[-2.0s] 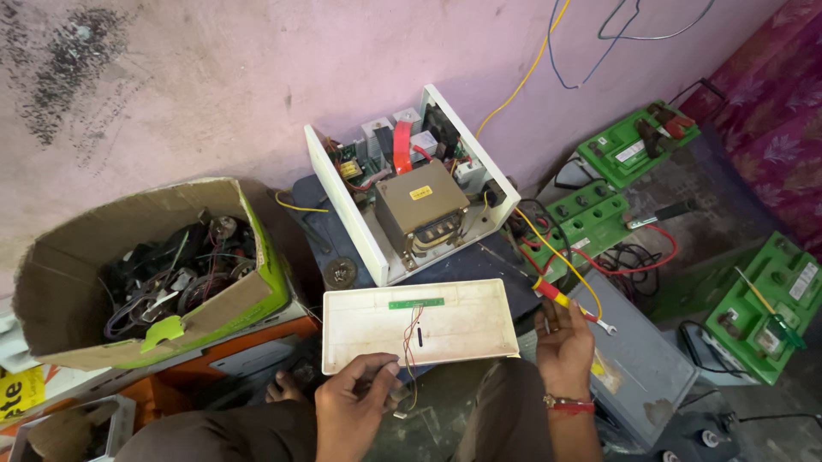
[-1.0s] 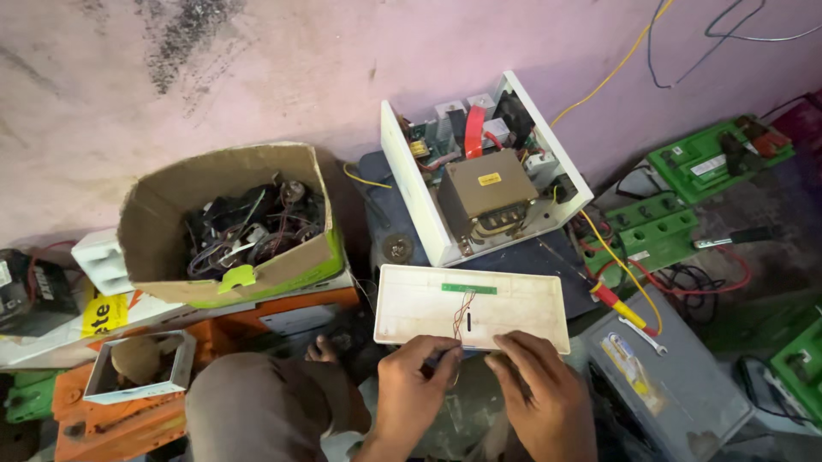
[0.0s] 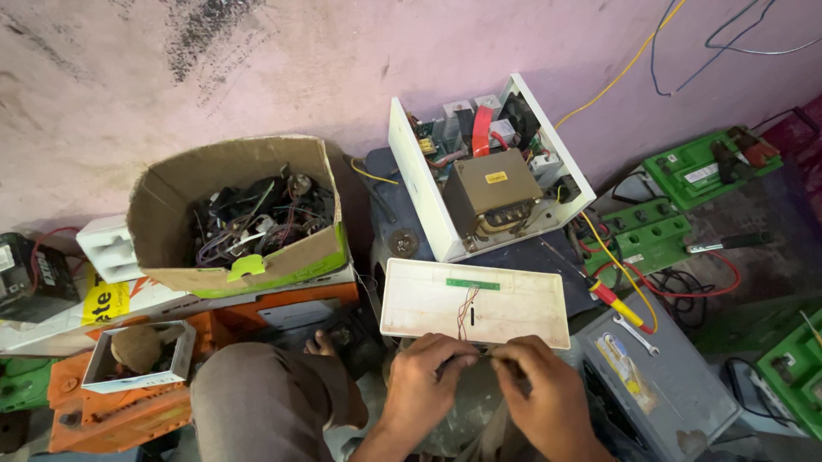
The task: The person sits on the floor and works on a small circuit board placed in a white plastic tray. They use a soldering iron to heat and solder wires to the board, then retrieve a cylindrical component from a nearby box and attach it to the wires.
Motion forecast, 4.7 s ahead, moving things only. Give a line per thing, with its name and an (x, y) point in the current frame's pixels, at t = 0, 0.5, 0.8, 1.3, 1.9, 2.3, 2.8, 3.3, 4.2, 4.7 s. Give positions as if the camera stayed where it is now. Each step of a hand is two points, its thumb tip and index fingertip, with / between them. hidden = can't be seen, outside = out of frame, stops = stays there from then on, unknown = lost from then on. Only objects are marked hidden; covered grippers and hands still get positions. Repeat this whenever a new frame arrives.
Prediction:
small round dark tin: (403, 243) (403, 243) (403, 243) (403, 243) (403, 243) (403, 243) (406, 240) (397, 230) (428, 326) (427, 328)
thin circuit board wires: (461, 332) (459, 331) (461, 332) (465, 333) (463, 337) (463, 339) (462, 332) (461, 325) (461, 315) (459, 316)
left hand: (465, 360)/(470, 352) (464, 360)/(471, 353) (468, 358)/(468, 342) (464, 352)/(463, 342) (454, 347)/(455, 349) (361, 267)/(384, 239) (384, 248)/(413, 225) (395, 254)/(401, 207) (429, 354)/(431, 305) (426, 359)/(431, 308)
right hand: (494, 362)/(499, 352) (486, 367)/(489, 355) (481, 368)/(490, 356) (464, 364)/(487, 358) (459, 363)/(468, 353) (454, 361)/(463, 351) (449, 358)/(457, 347) (448, 344)/(456, 333) (442, 334)/(451, 325) (444, 332)/(452, 323)

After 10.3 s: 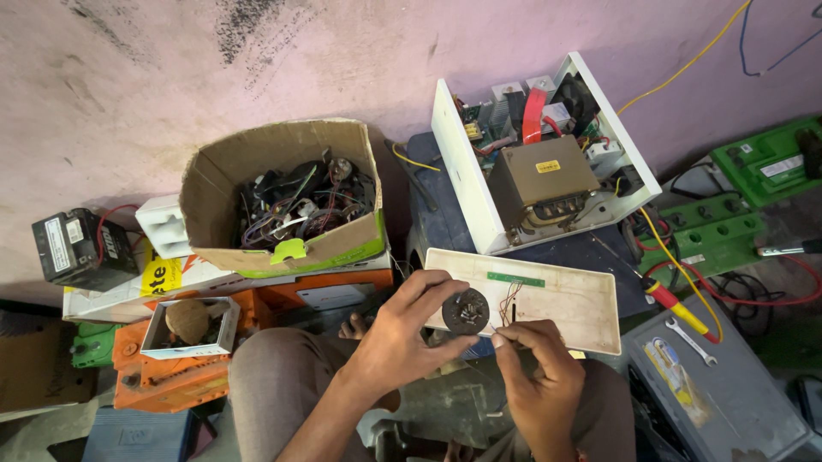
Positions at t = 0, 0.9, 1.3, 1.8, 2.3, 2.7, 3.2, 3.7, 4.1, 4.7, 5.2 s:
small round dark tin: (466, 312) (467, 312) (467, 310) (460, 305) (453, 297) (436, 222) (444, 215) (449, 219) stops
left hand: (471, 342)/(464, 285) (472, 344)/(467, 290) (470, 343)/(466, 286) (467, 336)/(455, 278) (463, 327)/(446, 272) (444, 240)/(429, 204) (434, 218)/(441, 181) (475, 328)/(482, 313) (474, 331)/(479, 324) stops

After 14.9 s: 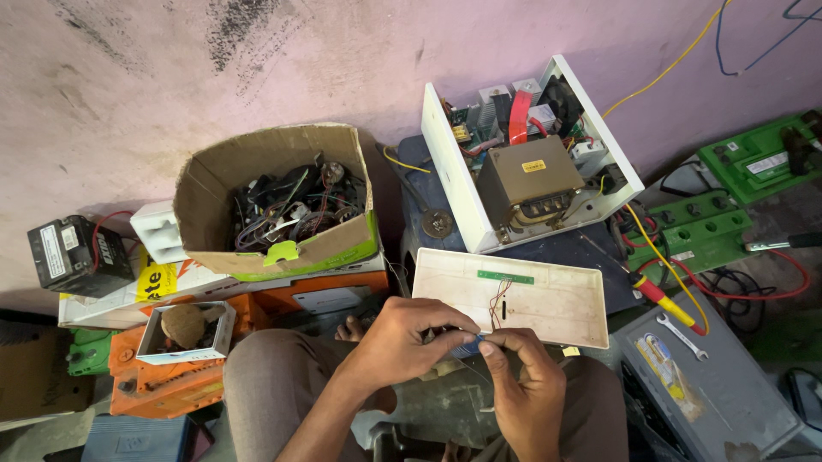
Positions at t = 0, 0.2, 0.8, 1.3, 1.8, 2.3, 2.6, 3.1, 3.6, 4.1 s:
left hand: (468, 339)/(474, 328) (467, 345)/(470, 333) (469, 344)/(474, 328) (468, 346)/(475, 328) (468, 343)/(476, 336) (476, 359)/(482, 333) (503, 362)/(503, 360) (502, 359)/(507, 356) (503, 354)/(504, 352) (501, 344)/(500, 342)
right hand: (483, 344)/(485, 339) (483, 346)/(484, 342) (486, 348)/(488, 345) (486, 348)/(486, 344) (489, 347)/(487, 347) (496, 346)/(496, 345) (504, 346)/(504, 345) (504, 349)/(509, 344) (508, 343)/(509, 339) (656, 351)/(648, 349)

